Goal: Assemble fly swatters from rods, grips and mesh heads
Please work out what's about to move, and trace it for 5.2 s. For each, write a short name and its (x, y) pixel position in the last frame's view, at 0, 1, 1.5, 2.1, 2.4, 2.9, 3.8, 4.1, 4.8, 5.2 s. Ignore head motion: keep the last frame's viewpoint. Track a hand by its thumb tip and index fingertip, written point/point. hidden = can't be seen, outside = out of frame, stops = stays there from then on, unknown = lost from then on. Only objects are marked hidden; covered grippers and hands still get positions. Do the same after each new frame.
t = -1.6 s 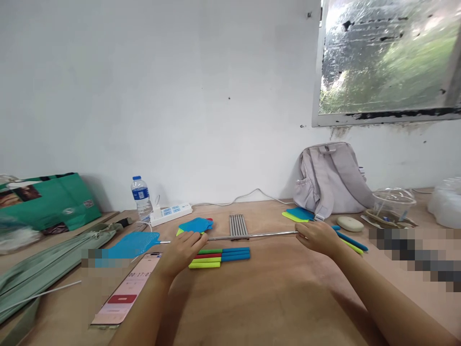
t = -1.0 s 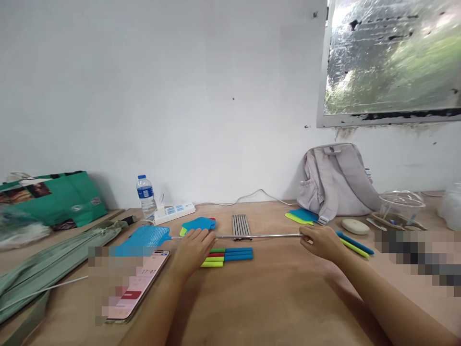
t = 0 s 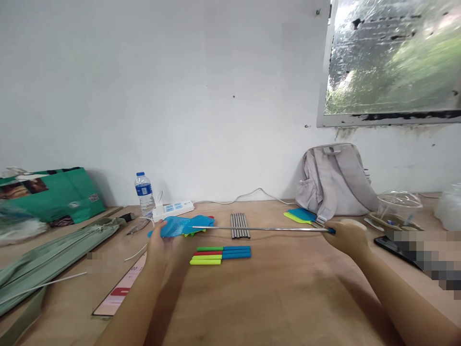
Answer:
blue telescopic fly swatter: (254, 229) (244, 234) (241, 238) (234, 242) (240, 250) (254, 237) (302, 230) (320, 227) stops
right hand: (324, 230)/(329, 234) (314, 238)/(324, 244) (291, 245)/(299, 251) (274, 261)/(279, 267) (262, 275)/(269, 278) (280, 251)/(272, 244) unknown

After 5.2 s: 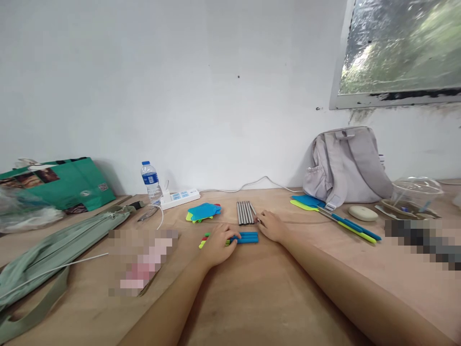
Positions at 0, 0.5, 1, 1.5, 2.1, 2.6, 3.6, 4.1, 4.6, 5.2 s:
telescopic metal rod: (254, 211) (268, 214) (290, 229) (288, 236) (290, 238) (286, 232) (286, 243) (291, 221) (291, 228) (287, 224)
blue handle grip: (246, 241) (246, 242) (246, 243) (246, 243) (264, 247) (260, 242) (273, 254) (277, 247) (324, 230) (324, 232)
left hand: (235, 241)/(241, 241) (236, 243)/(241, 243) (237, 246)/(243, 245) (242, 246)/(246, 242) (260, 253)/(257, 251) (260, 247)/(259, 243) (270, 260)/(267, 261) (226, 224)/(226, 215) unknown
right hand: (259, 224)/(256, 223) (275, 217)/(274, 221) (273, 236)/(273, 236) (280, 229)/(274, 236) (282, 236)/(276, 237) (283, 222)/(286, 227) (291, 223)/(299, 239) (285, 213)/(287, 226) (284, 229)/(280, 227) (286, 227)/(276, 222)

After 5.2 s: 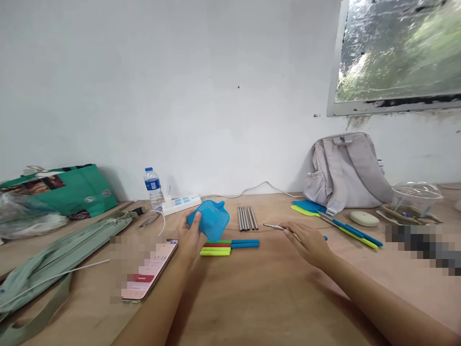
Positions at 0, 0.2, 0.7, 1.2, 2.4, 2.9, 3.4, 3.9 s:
telescopic metal rod: (287, 230) (284, 232) (278, 237) (280, 244) (274, 245) (263, 232) (265, 238) (253, 228)
blue handle grip: (323, 238) (322, 239) (318, 243) (318, 239) (315, 247) (319, 236) (316, 239) hidden
blue mesh swatter head: (211, 219) (223, 234) (233, 246) (236, 252) (221, 236) (199, 223) (192, 236) (160, 227)
left hand: (200, 213)/(197, 211) (215, 219)/(212, 218) (229, 228)/(225, 228) (232, 230)/(230, 231) (249, 244)/(255, 243) (226, 233)/(228, 231) (242, 240)/(250, 237) (213, 231)/(215, 227)
right hand: (286, 233)/(277, 228) (284, 236)/(276, 232) (280, 241)/(274, 239) (280, 247)/(273, 246) (268, 248)/(268, 247) (275, 239)/(276, 235) (279, 241)/(281, 245) (299, 230)/(302, 235)

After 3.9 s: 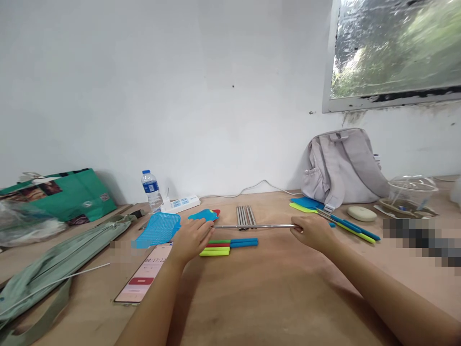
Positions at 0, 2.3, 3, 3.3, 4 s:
telescopic metal rod: (252, 227) (265, 229) (282, 215) (286, 207) (276, 223)
blue handle grip: hidden hidden (377, 217) (378, 218) (368, 220)
blue mesh swatter head: (158, 230) (120, 237) (157, 212) (173, 194) (152, 225)
left hand: (212, 232)/(214, 228) (180, 233)/(171, 241) (193, 227)/(198, 217) (192, 227)/(195, 226) (139, 222)/(142, 215)
right hand: (298, 227)/(301, 232) (347, 224)/(353, 223) (364, 212)/(369, 215) (363, 213)/(368, 213) (350, 218)/(366, 225)

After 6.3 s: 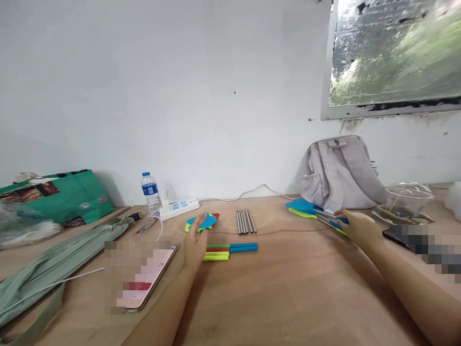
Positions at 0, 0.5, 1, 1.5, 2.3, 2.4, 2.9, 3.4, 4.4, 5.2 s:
telescopic metal rod: (298, 228) (328, 220) stops
blue handle grip: (321, 242) (359, 236) stops
blue mesh swatter head: (269, 215) (306, 208) stops
telescopic metal rod: (254, 221) (254, 221) (253, 221) (281, 223) (282, 239) (283, 239) (283, 241) (280, 244) (276, 235) (277, 231)
blue handle grip: (243, 249) (243, 249) (243, 249) (247, 250) (246, 249) (248, 248) (265, 254) (263, 255) (267, 248) (279, 265)
left hand: (207, 229)/(204, 214) (208, 236)/(214, 231) (234, 244)/(238, 240) (241, 254)/(247, 250) (244, 252)/(247, 248) (245, 251)/(247, 248) (261, 261)/(258, 258) (263, 261)/(261, 258) (265, 260)/(265, 262) (203, 221)/(209, 217)

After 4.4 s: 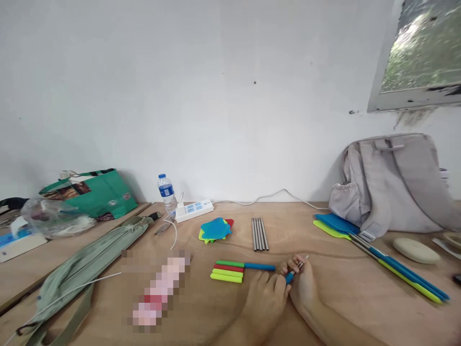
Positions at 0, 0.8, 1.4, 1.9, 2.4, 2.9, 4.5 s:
telescopic metal rod: (300, 266) (300, 261) (296, 292) (296, 292) (298, 289) (299, 304) (331, 271)
blue handle grip: (288, 280) (301, 302) (346, 303) (345, 304) (348, 289) (352, 315) (288, 277)
blue mesh swatter head: (215, 228) (220, 225) (247, 277) (249, 282) (250, 286) (249, 286) (410, 254)
left hand: (285, 290)/(284, 292) (216, 231)/(223, 226) (248, 267)/(254, 268) (259, 264)/(257, 266) (269, 271)/(263, 270) (274, 277)/(268, 277) (287, 284)/(279, 282)
right hand: (294, 257)/(299, 268) (292, 255)/(295, 251) (285, 292)/(271, 278) (285, 291)/(273, 280) (289, 290)/(290, 285) (283, 302)/(292, 303) (365, 233)/(380, 254)

